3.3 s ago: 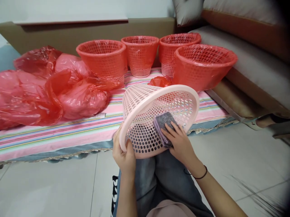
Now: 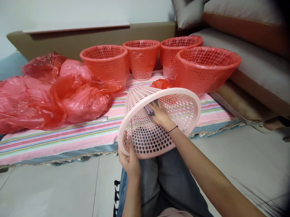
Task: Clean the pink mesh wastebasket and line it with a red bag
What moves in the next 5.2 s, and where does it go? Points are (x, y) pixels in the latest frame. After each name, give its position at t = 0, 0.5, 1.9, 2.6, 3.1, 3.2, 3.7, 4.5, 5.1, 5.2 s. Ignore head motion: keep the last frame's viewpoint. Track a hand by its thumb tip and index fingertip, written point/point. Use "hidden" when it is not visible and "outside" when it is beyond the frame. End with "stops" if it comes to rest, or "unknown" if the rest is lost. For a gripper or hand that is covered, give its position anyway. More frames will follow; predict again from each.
folded gray and purple cloth: (151, 108) (138, 116) (147, 112) (150, 134) (170, 162) (176, 146) (144, 144) (158, 139) (143, 145) (144, 147)
left hand: (132, 141)/(123, 134) (133, 141)/(125, 133) (131, 143)/(123, 136) (131, 144)/(124, 138) (132, 142)/(126, 136) (132, 143)/(125, 137) (131, 144)/(123, 136) (130, 138)/(122, 127) (131, 140)/(122, 133) (130, 141)/(121, 134)
right hand: (152, 115)/(148, 104) (134, 121)/(132, 114) (150, 118)/(143, 107) (158, 149)/(144, 136) (174, 170)/(164, 154) (179, 155)/(171, 138) (145, 158)/(139, 144) (163, 155)/(152, 142) (148, 158)/(141, 144) (152, 160)/(141, 148)

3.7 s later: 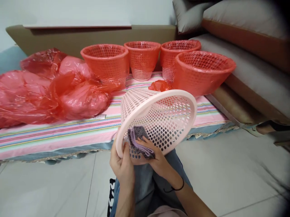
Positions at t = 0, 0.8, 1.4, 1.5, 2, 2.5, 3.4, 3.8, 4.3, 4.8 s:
pink mesh wastebasket: (155, 124) (150, 121) (151, 119) (151, 120) (152, 119) (153, 119) (153, 119) (151, 119) (153, 120) (152, 121)
folded gray and purple cloth: (140, 142) (155, 138) (140, 143) (140, 145) (154, 132) (147, 113) (140, 112) (136, 127) (156, 141) (142, 115)
left hand: (127, 141)/(120, 134) (127, 135)/(120, 124) (128, 138)/(119, 131) (127, 139)/(119, 131) (128, 139)/(118, 130) (128, 139)/(119, 130) (128, 137)/(120, 129) stops
right hand: (140, 156)/(135, 142) (159, 154)/(148, 141) (144, 156)/(138, 142) (147, 158)/(137, 145) (164, 144)/(151, 135) (150, 120)/(144, 108) (134, 118)/(134, 114) (133, 132)/(130, 126) (157, 139)/(151, 134) (138, 121)/(135, 115)

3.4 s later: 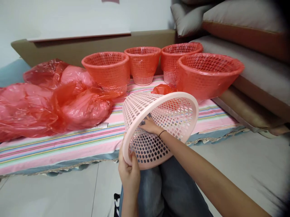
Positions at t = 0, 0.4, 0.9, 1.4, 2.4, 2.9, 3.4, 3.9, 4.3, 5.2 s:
pink mesh wastebasket: (159, 128) (158, 129) (159, 130) (159, 131) (159, 129) (165, 132) (160, 131) (163, 132) (164, 130) (162, 131)
folded gray and purple cloth: (144, 119) (141, 137) (165, 155) (146, 122) (164, 159) (155, 167) (162, 155) (146, 122) (145, 126) (158, 173)
left hand: (133, 151)/(124, 141) (133, 152)/(125, 140) (131, 152)/(124, 142) (131, 152)/(124, 142) (142, 154)/(128, 147) (135, 158)/(126, 147) (132, 153)/(124, 147) (133, 150)/(126, 141) (132, 150)/(127, 142) (132, 152)/(126, 143)
right hand: (138, 125)/(137, 121) (139, 143)/(135, 136) (167, 153)/(158, 146) (142, 129)/(139, 122) (163, 171)/(157, 156) (158, 180)/(150, 164) (166, 154)/(159, 144) (141, 128)/(137, 118) (140, 132)/(138, 127) (158, 196)/(151, 168)

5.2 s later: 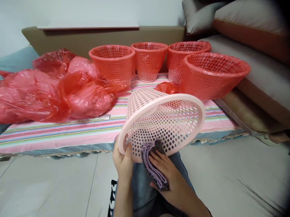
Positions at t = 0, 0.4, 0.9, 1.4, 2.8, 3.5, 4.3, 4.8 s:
folded gray and purple cloth: (154, 162) (160, 142) (147, 121) (143, 117) (156, 153) (155, 152) (147, 150) (148, 154)
left hand: (131, 141)/(126, 133) (132, 141)/(126, 132) (131, 141)/(126, 132) (131, 140)/(125, 133) (132, 142)/(123, 133) (130, 146)/(117, 137) (132, 143)/(108, 131) (135, 150)/(132, 147)
right hand: (152, 182)/(147, 157) (159, 150)/(156, 136) (144, 131)/(144, 120) (139, 122)/(138, 114) (153, 166)/(148, 151) (152, 164)/(148, 151) (145, 162)/(142, 148) (145, 160)/(142, 147)

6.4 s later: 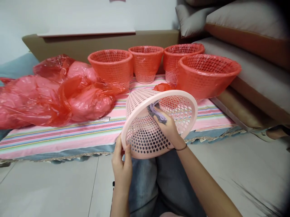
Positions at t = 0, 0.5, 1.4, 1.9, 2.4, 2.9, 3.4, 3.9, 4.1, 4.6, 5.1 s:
pink mesh wastebasket: (158, 123) (157, 123) (157, 122) (157, 123) (159, 127) (158, 125) (160, 125) (165, 124) (163, 123) (157, 123) (157, 123)
folded gray and purple cloth: (156, 112) (143, 129) (145, 115) (143, 131) (152, 168) (142, 156) (166, 153) (162, 139) (154, 140) (146, 153) (160, 135)
left hand: (129, 145)/(124, 132) (129, 145)/(123, 132) (129, 143)/(124, 131) (129, 145)/(124, 133) (124, 147)/(120, 135) (126, 148)/(121, 136) (128, 149)/(124, 139) (141, 154)/(137, 143) (136, 153)/(133, 143) (134, 148)/(127, 136) (135, 148)/(130, 139)
right hand: (154, 119)/(152, 111) (145, 130)/(141, 126) (138, 121)/(138, 118) (139, 139)/(137, 132) (154, 184)/(145, 167) (142, 171)/(137, 155) (169, 156)/(162, 145) (157, 151)/(154, 141) (151, 150)/(148, 141) (152, 151)/(143, 142) (155, 148)/(152, 138)

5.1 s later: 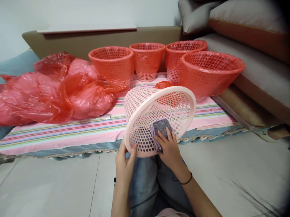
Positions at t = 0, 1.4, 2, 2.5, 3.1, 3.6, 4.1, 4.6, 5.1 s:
folded gray and purple cloth: (161, 133) (164, 121) (158, 141) (158, 143) (158, 117) (148, 127) (148, 113) (141, 113) (145, 132)
right hand: (156, 146)/(153, 135) (164, 133)/(161, 121) (171, 140)/(162, 128) (158, 157)/(155, 144) (155, 130)/(152, 119) (155, 117)/(148, 115) (145, 122)/(144, 111) (136, 116)/(135, 117) (144, 141)/(139, 134)

